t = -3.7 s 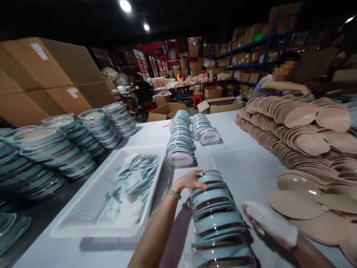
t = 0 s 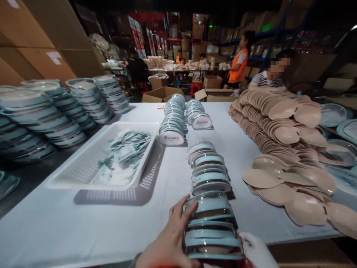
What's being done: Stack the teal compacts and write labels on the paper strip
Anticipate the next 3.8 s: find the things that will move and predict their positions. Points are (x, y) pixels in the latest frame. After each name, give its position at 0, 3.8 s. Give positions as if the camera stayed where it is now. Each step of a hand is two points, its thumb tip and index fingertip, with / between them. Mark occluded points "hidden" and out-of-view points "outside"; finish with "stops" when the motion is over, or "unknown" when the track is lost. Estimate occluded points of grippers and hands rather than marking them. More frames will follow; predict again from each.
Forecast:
stack of teal compacts: (211, 220) outside
left hand: outside/(195, 202) outside/(13, 205)

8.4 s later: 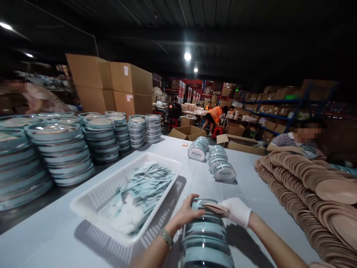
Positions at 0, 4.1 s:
stack of teal compacts: (205, 238) (209, 254)
left hand: (203, 213)/(199, 197) (207, 246)/(205, 218)
right hand: (214, 210)/(216, 212) (217, 230)/(214, 234)

